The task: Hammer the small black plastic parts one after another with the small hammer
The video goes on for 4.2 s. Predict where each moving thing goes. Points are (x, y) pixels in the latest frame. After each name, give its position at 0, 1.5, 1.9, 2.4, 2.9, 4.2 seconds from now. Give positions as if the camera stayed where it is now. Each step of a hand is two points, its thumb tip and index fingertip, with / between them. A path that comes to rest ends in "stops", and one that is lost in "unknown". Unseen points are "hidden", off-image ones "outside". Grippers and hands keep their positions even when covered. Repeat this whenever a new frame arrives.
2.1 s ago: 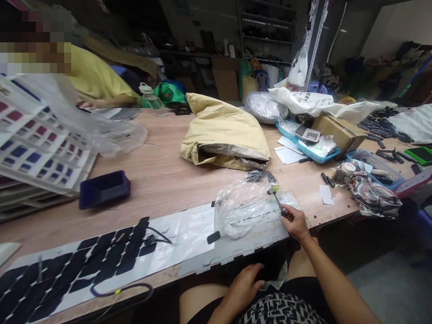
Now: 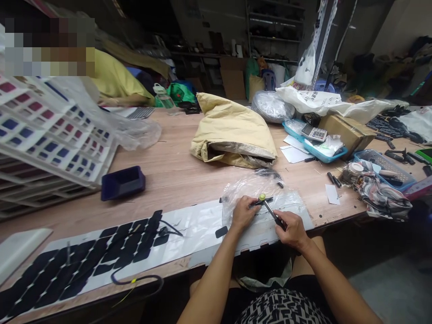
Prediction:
small hammer with yellow tip: (275, 216) (291, 205) (292, 205) (293, 204) (293, 206) (274, 217)
small black plastic part: (262, 202) (276, 265) hidden hidden hidden hidden
small black plastic part: hidden hidden hidden hidden (280, 186) (263, 203)
left hand: (258, 206)/(259, 201) (271, 263)/(273, 261) (269, 273)/(271, 266) (276, 184)/(279, 184) (276, 190)/(278, 187) (263, 206)/(263, 203)
right hand: (279, 225)/(271, 212) (289, 211)/(288, 200) (291, 211)/(290, 200) (291, 210)/(290, 200) (290, 211)/(289, 201) (280, 226)/(272, 213)

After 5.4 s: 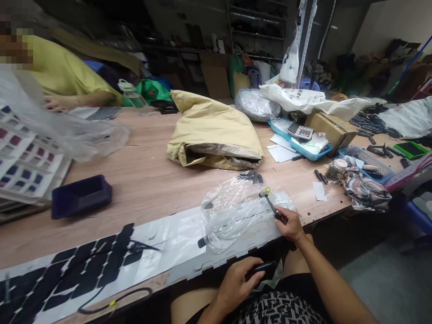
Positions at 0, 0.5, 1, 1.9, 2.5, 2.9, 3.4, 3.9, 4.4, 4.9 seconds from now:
small hammer with yellow tip: (275, 212) (277, 212) (277, 210) (277, 212) (266, 214) (261, 216) (271, 211) (276, 208) stops
small black plastic part: hidden hidden hidden (246, 194) (243, 206) (243, 206) (244, 206) (258, 257) hidden hidden
left hand: (260, 270)/(263, 264) (264, 258)/(267, 253) (248, 200)/(250, 203) (248, 196)/(246, 195) (245, 208)/(245, 204) (245, 208)/(245, 204) (244, 208)/(245, 204) (256, 260)/(259, 254) (263, 270)/(265, 264) (244, 183)/(245, 185)
right hand: (276, 220)/(272, 208) (277, 219)/(273, 207) (277, 218)/(274, 206) (277, 220)/(274, 207) (270, 222)/(263, 210) (267, 224)/(258, 213) (273, 219)/(268, 207) stops

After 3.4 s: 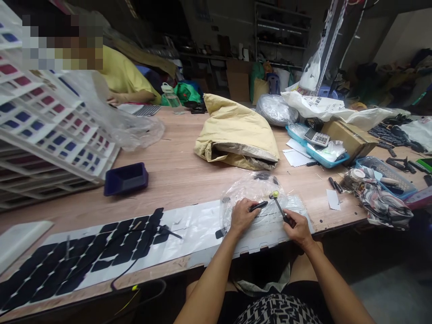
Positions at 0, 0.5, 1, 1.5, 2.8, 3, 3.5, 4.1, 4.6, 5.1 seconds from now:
small hammer with yellow tip: (283, 214) (289, 212) (287, 213) (287, 211) (286, 213) (286, 213) (287, 213) (271, 223) (278, 221) (288, 213)
clear plastic bag: (251, 196) (251, 196) (251, 196) (252, 205) (252, 186) (253, 187) (252, 199) stops
small black plastic part: (258, 206) (270, 257) hidden hidden hidden hidden hidden hidden hidden hidden
small black plastic part: hidden hidden hidden hidden hidden hidden (255, 208) (255, 209) (256, 210) (261, 238)
left hand: (258, 208)/(259, 204) (269, 260)/(271, 255) (273, 271)/(274, 266) (260, 184)/(260, 186) (261, 180)/(262, 176) (259, 181)/(261, 181) (257, 208)/(255, 205) (257, 212)/(257, 209) (257, 212)/(257, 209) (262, 243)/(263, 238)
right hand: (285, 222)/(281, 210) (288, 219)/(285, 208) (286, 221)/(284, 209) (286, 220)/(284, 208) (285, 222)/(283, 209) (285, 221)/(283, 209) (286, 221)/(284, 209) (276, 232)/(268, 219) (281, 229)/(275, 216) (287, 219)/(284, 208)

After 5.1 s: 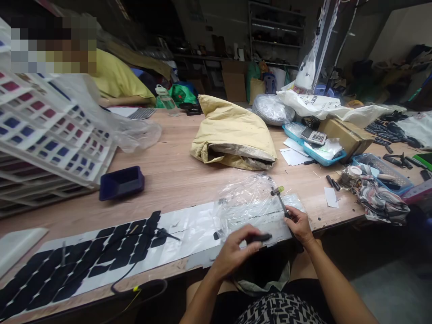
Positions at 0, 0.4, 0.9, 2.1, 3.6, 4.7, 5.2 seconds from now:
small hammer with yellow tip: (286, 212) (284, 214) (285, 213) (286, 212) (269, 239) (280, 224) (281, 226)
clear plastic bag: (246, 203) (246, 203) (244, 203) (240, 213) (228, 236) stops
small black plastic part: hidden hidden hidden (249, 192) (251, 224) (273, 267) hidden
left hand: (260, 242)/(261, 238) (259, 278)/(261, 269) (261, 194)/(263, 197) (252, 193)/(250, 195) (252, 226)/(254, 221) (269, 271)/(272, 268) (265, 224)/(268, 226)
right hand: (285, 218)/(282, 207) (284, 221)/(280, 209) (284, 220)/(281, 209) (285, 221)/(282, 208) (276, 247)/(267, 234) (281, 232)/(278, 219) (281, 233)/(278, 220)

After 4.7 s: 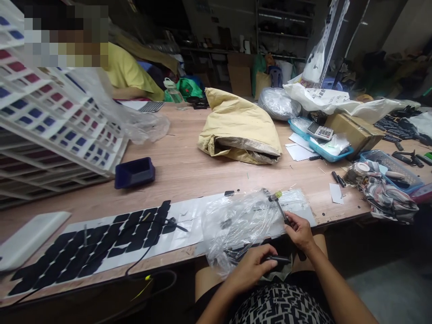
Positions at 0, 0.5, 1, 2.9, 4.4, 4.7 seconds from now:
small hammer with yellow tip: (285, 218) (285, 219) (283, 220) (291, 208) stops
clear plastic bag: (236, 229) (236, 229) (243, 220) (294, 242) (326, 195) (340, 152)
left hand: (273, 262)/(276, 259) (269, 217)/(272, 219) (265, 195)/(268, 187) unknown
right hand: (285, 226)/(282, 213) (285, 227)/(282, 214) (286, 228)/(282, 215) (320, 230)/(322, 235) (322, 201)/(321, 195) (345, 161)/(343, 155)

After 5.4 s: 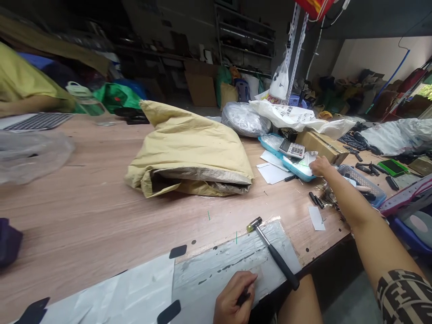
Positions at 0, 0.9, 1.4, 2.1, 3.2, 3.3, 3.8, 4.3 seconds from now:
small hammer with yellow tip: (271, 248) (271, 248) (271, 248) (271, 248) (274, 242) (274, 244) (273, 296) (256, 302)
small black plastic part: (243, 297) (246, 297) (246, 298) (247, 297) (242, 259) (242, 263) (236, 269) (238, 268)
left hand: (251, 286)/(258, 282) (252, 285)/(260, 281) (251, 285)/(259, 281) (251, 286)/(259, 282) (245, 260)/(247, 251) (245, 264)/(246, 252) (235, 273)/(235, 267) (233, 273)/(235, 273)
right hand: (313, 171)/(312, 171) (313, 172)/(309, 172) (303, 173)/(306, 169) (301, 179)/(305, 178) (279, 253)/(278, 246) (280, 256)/(278, 249) (276, 316)/(271, 291) (267, 320)/(254, 293)

